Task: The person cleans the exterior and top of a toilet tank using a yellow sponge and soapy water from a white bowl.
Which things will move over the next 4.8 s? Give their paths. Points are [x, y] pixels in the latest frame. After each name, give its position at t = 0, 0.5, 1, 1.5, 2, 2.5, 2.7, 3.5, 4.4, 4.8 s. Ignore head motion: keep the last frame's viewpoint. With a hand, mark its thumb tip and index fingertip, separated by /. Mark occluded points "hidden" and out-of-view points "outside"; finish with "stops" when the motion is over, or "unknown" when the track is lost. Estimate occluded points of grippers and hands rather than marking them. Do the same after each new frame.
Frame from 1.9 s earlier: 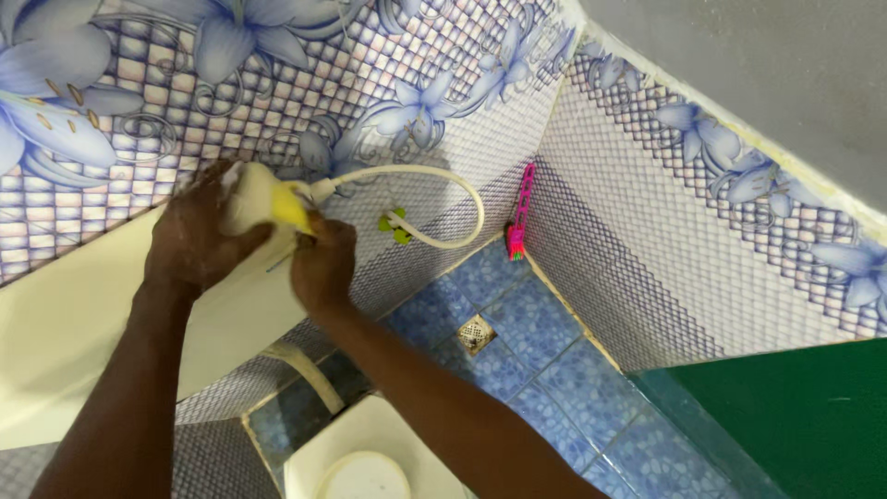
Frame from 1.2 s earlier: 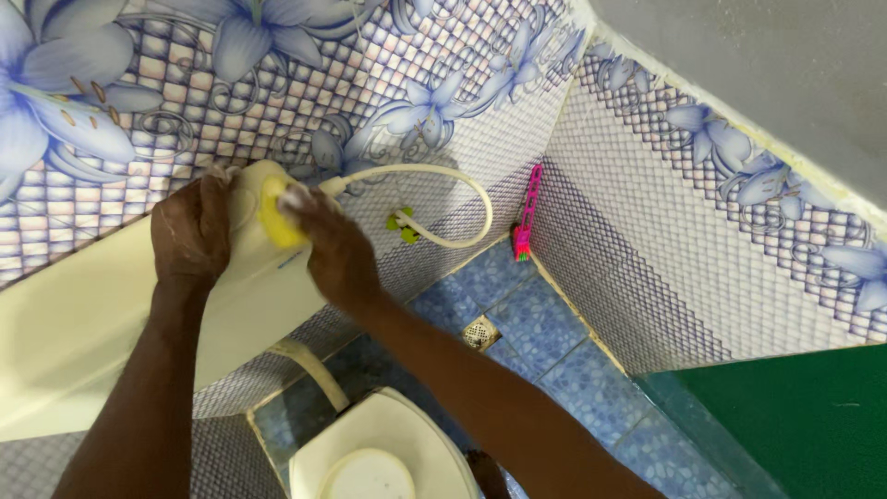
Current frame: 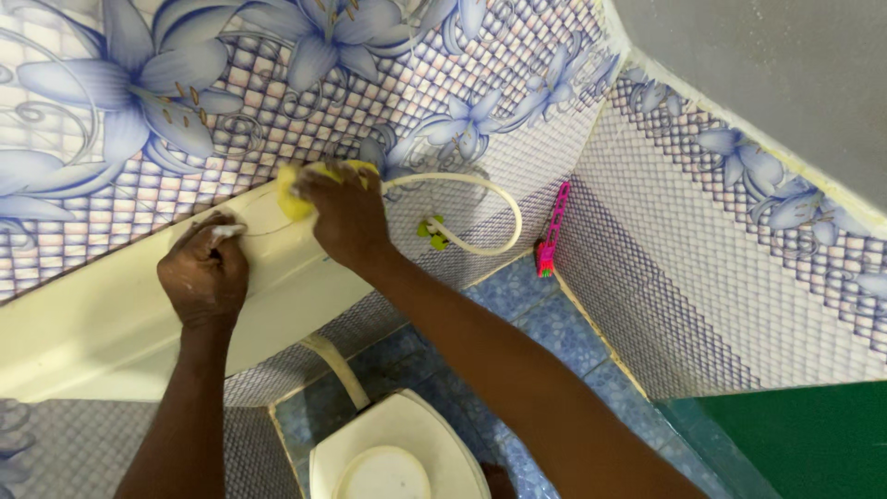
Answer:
yellow sponge: [319, 186] [277, 206] [308, 188] [276, 215] [332, 168] [274, 198] [324, 184] [339, 178] [335, 217] [339, 191]
left hand: [218, 229]/[231, 230] [199, 229]/[215, 224] [194, 230]/[209, 225] [186, 219]/[197, 206] [185, 201]/[207, 206] [190, 200]/[212, 205] [199, 200]/[210, 216] [204, 202]/[209, 210] [268, 231]/[259, 204] [271, 236]/[260, 207]
right hand: [320, 217]/[288, 203] [283, 241]/[250, 227] [282, 237]/[254, 224] [278, 241]/[247, 233] [316, 192]/[289, 176] [253, 229]/[218, 216] [313, 208]/[283, 193] [315, 196]/[289, 171] [342, 248]/[307, 225] [344, 215]/[320, 193]

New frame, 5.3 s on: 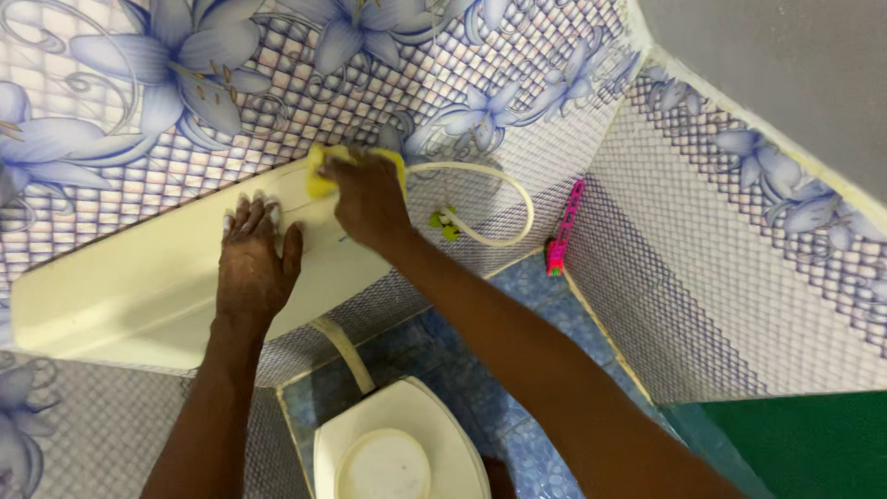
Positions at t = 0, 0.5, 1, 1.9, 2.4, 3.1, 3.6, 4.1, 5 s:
yellow sponge: [353, 168] [351, 163] [264, 224] [173, 251] [147, 251] [75, 272] [85, 269] [83, 274] [27, 315]
left hand: [300, 231]/[277, 207] [234, 236]/[220, 211] [188, 246]/[185, 224] [111, 288]/[105, 269] [31, 312]/[54, 303] outside/[1, 346] outside/[1, 335] outside/[2, 327] [14, 327]/[30, 326]
right hand: [351, 192]/[327, 169] [343, 192]/[318, 172] [267, 258]/[228, 242] [150, 298]/[139, 259] [118, 293]/[134, 262] [72, 308]/[77, 284] [71, 299]/[68, 278] [86, 330]/[77, 296] [128, 373]/[55, 294]

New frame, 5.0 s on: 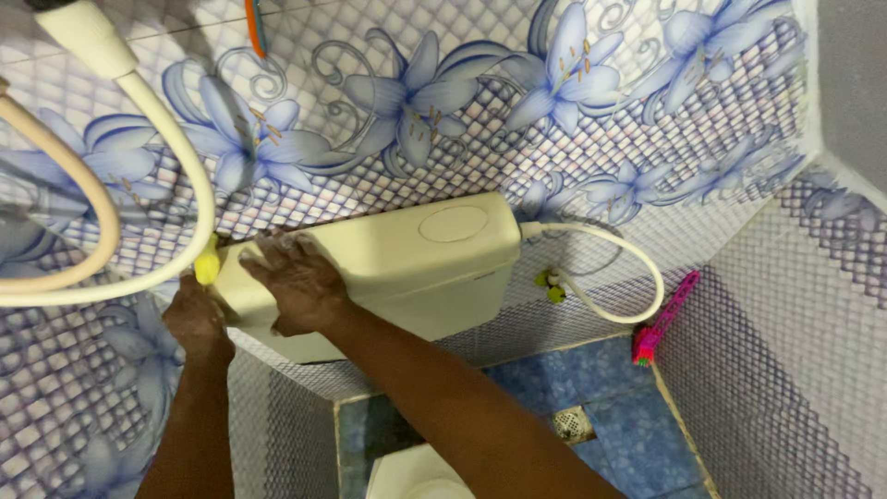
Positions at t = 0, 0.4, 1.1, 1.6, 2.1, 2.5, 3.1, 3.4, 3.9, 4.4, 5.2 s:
yellow sponge: [208, 263] [197, 270] [187, 287] [182, 275] [188, 276] [193, 273] [193, 275] [186, 287] [190, 277] [213, 240] [178, 309]
left hand: [199, 272]/[205, 273] [204, 277]/[215, 298] [223, 322]/[204, 292] [218, 319]/[201, 288] [200, 281]/[212, 285] [208, 311]/[204, 289] [191, 281]/[196, 277] [203, 295]/[210, 290] [210, 300]/[196, 290] [212, 252]/[214, 245] [179, 302]/[199, 305]
right hand: [273, 336]/[245, 254] [272, 329]/[227, 258] [260, 339]/[221, 257] [255, 346]/[217, 263] [255, 345]/[223, 259] [251, 346]/[223, 260] [250, 349]/[220, 263] [254, 348]/[222, 263] [259, 346]/[225, 268] [262, 310]/[240, 251] [298, 268]/[298, 233]

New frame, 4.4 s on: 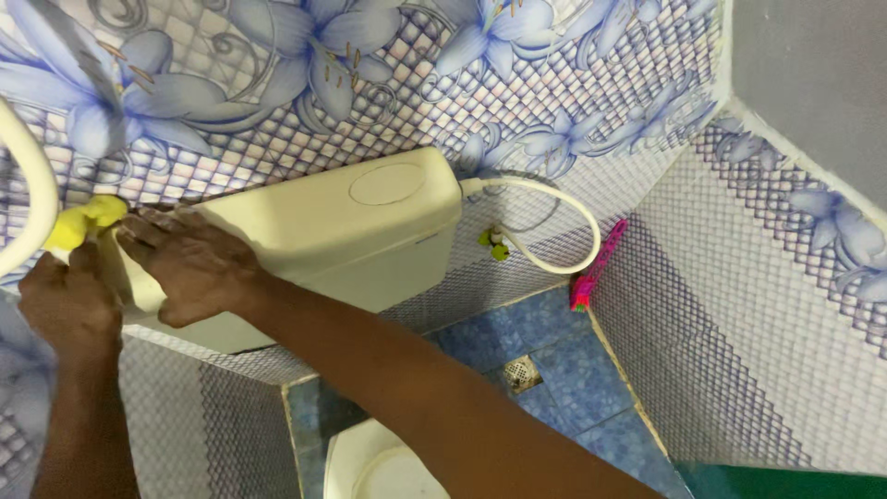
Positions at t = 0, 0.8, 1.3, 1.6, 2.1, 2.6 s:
yellow sponge: [83, 226] [50, 316] [28, 275] [59, 284] [66, 295] [109, 263]
left hand: [83, 241]/[87, 232] [49, 308]/[82, 308] [51, 282]/[90, 272] [65, 288]/[90, 272] [71, 303]/[96, 298] [131, 294]/[112, 272]
right hand: [166, 306]/[123, 237] [206, 251]/[200, 208] [218, 296]/[172, 256] [218, 332]/[137, 295] [212, 350]/[122, 295] [196, 335]/[139, 267]

